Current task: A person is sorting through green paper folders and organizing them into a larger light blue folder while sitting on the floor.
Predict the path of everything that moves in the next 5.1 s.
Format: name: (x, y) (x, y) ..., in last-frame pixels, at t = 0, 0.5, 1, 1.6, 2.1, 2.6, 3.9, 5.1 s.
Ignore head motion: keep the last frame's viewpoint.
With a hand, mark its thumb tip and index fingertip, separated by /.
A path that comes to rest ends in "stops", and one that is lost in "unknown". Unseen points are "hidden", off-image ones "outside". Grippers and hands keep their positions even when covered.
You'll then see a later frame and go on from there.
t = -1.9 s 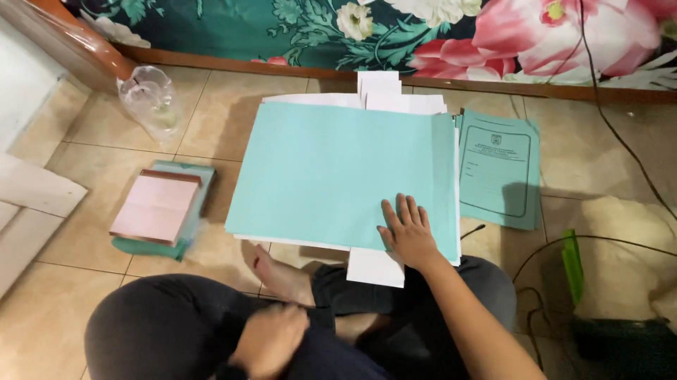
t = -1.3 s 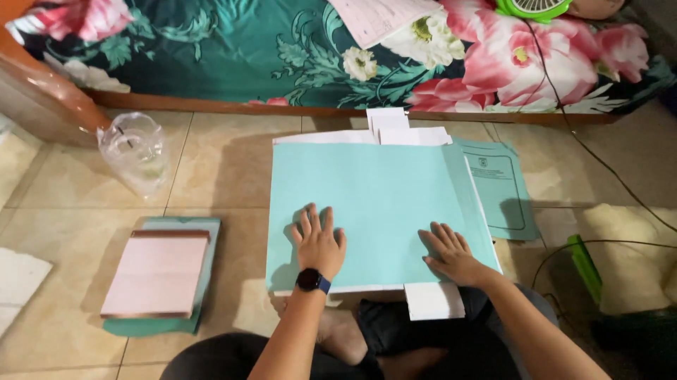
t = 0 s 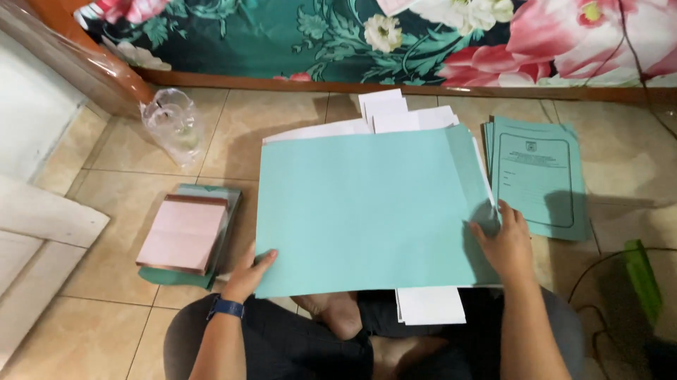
stack of green and white paper sheets: (372, 209) (381, 204) stops
green paper folder: (372, 210) (379, 208) (388, 206) (403, 209) (388, 209) (353, 204) (367, 208) (362, 228)
left hand: (284, 245)/(260, 238) (307, 241)/(286, 213) (400, 258)/(392, 222) (402, 251)/(396, 219) (412, 245)/(405, 222) (443, 227)/(454, 203) (432, 212)/(441, 186) (327, 234)/(315, 204)
right hand: (470, 226)/(499, 205) (472, 229)/(500, 210) (468, 233)/(496, 223) (473, 229)/(493, 224) (476, 231)/(469, 215) (465, 233)/(457, 221) (460, 226)/(475, 230) (412, 255)/(409, 221)

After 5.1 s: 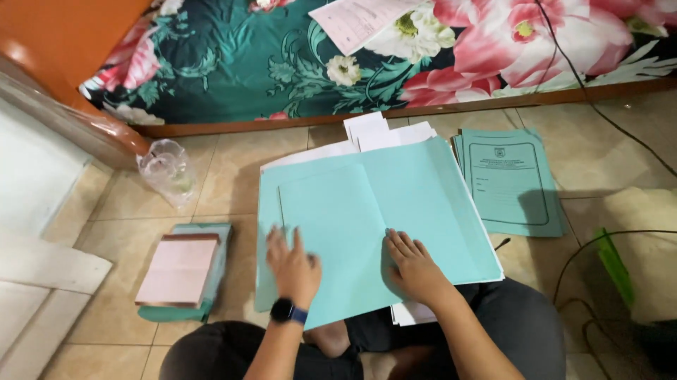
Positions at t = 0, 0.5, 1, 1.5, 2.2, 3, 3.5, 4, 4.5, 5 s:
green paper folder: (336, 243) (336, 245) (336, 249) (338, 249) (338, 180) (504, 157) (489, 186) (496, 186) stops
green paper folder: (407, 211) (407, 211) (407, 211) (407, 211) (407, 211) (407, 211) (407, 211) (407, 211) (356, 220) (361, 220)
left hand: (312, 256)/(300, 229) (336, 240)/(325, 216) (335, 238)/(325, 215) (340, 238)/(326, 213) (354, 214)/(360, 215) (467, 189)/(454, 176) (462, 197)/(451, 178) (429, 223)/(425, 207) (420, 234)/(415, 218) (419, 233)/(414, 220)
right hand: (393, 270)/(388, 239) (370, 228)/(367, 202) (360, 228)/(364, 202) (379, 260)/(399, 240) (414, 271)/(413, 242) (540, 219)/(545, 219) (522, 226)/(526, 232) (484, 238)/(481, 230) (462, 248)/(477, 240) (465, 249)/(465, 246)

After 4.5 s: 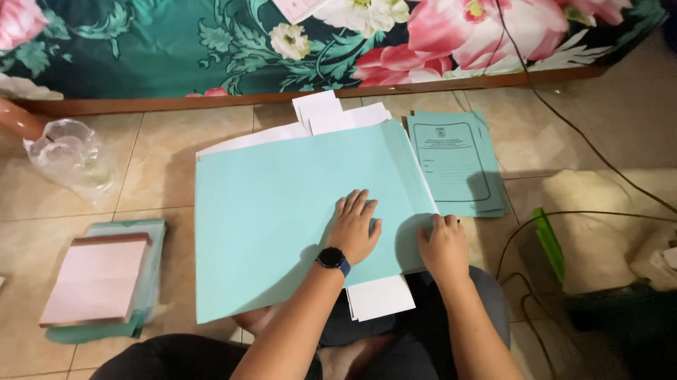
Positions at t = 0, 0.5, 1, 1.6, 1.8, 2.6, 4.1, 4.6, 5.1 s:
green paper folder: (312, 213) (316, 214) (315, 213) (305, 213) (308, 214) (301, 220) (276, 227) (272, 228) (288, 236)
left hand: (380, 220)/(375, 202) (379, 219)/(374, 204) (385, 194)/(376, 198) (395, 217)/(387, 189) (392, 217)/(384, 189) (382, 213)/(382, 186) (270, 246)/(262, 219) (271, 243)/(263, 218) (320, 304)/(302, 259)
right hand: (422, 231)/(436, 221) (425, 232)/(425, 229) (389, 242)/(394, 228) (404, 209)/(389, 185) (379, 159)/(374, 137) (414, 234)/(424, 228) (322, 212)/(325, 184) (323, 241)/(324, 209) (358, 240)/(358, 226)

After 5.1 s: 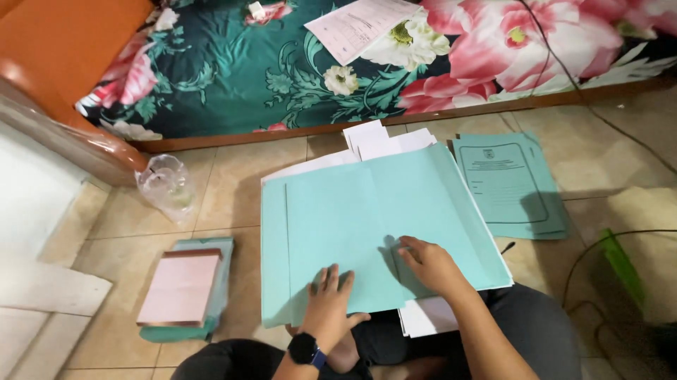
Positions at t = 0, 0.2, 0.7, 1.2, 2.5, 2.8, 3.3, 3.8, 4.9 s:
green paper folder: (338, 245) (335, 236) (373, 195) (397, 204) (505, 185) stops
green paper folder: (413, 214) (413, 214) (413, 214) (413, 214) (413, 214) (413, 214) (413, 214) (366, 231) (359, 231)
left hand: (366, 314)/(350, 270) (337, 299)/(340, 270) (375, 248)/(381, 243) (417, 246)/(414, 242) (443, 253)/(435, 227) (463, 289)/(449, 249) (463, 284)/(448, 253) (452, 277)/(444, 254) (451, 273)/(442, 254)
right hand: (403, 253)/(402, 240) (412, 248)/(407, 243) (411, 256)/(402, 258) (450, 240)/(453, 244) (539, 206)/(567, 214) (483, 242)/(479, 236) (470, 245)/(481, 238) (467, 243)/(483, 234) (467, 243)/(473, 238)

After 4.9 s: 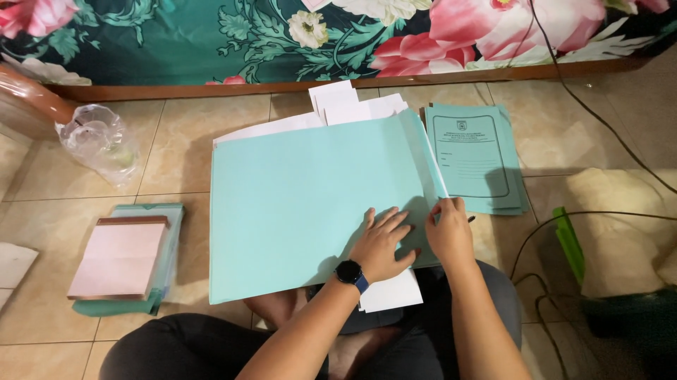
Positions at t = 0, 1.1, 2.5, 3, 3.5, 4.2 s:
green paper folder: (324, 204) (319, 201) (344, 214) (303, 219) (282, 234) (279, 228)
left hand: (416, 250)/(408, 230) (406, 196)/(399, 169) (433, 167)/(424, 157) (267, 234)/(254, 209) (268, 248)/(259, 218) (306, 308)/(290, 247)
right hand: (434, 218)/(441, 213) (415, 185)/(404, 160) (451, 224)/(449, 206) (345, 273)/(348, 235) (327, 203)/(330, 175) (339, 265)/(346, 246)

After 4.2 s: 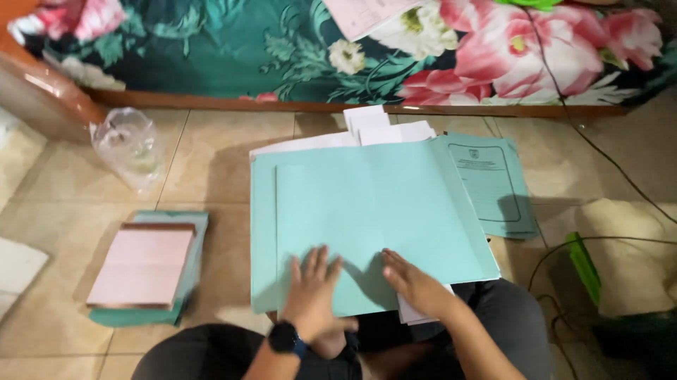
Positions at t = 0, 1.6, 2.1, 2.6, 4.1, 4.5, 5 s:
green paper folder: (330, 234) (488, 180) (493, 183) stops
green paper folder: (418, 206) (418, 206) (418, 206) (418, 206) (363, 225) (354, 226) (364, 219)
left hand: (349, 315)/(334, 254) (447, 215)/(426, 190) (433, 224)/(413, 201) (436, 222)/(416, 199) (465, 229)/(455, 227) (454, 222)/(443, 214) (411, 200)/(396, 190)
right hand: (388, 271)/(389, 255) (547, 194)/(552, 195) unknown

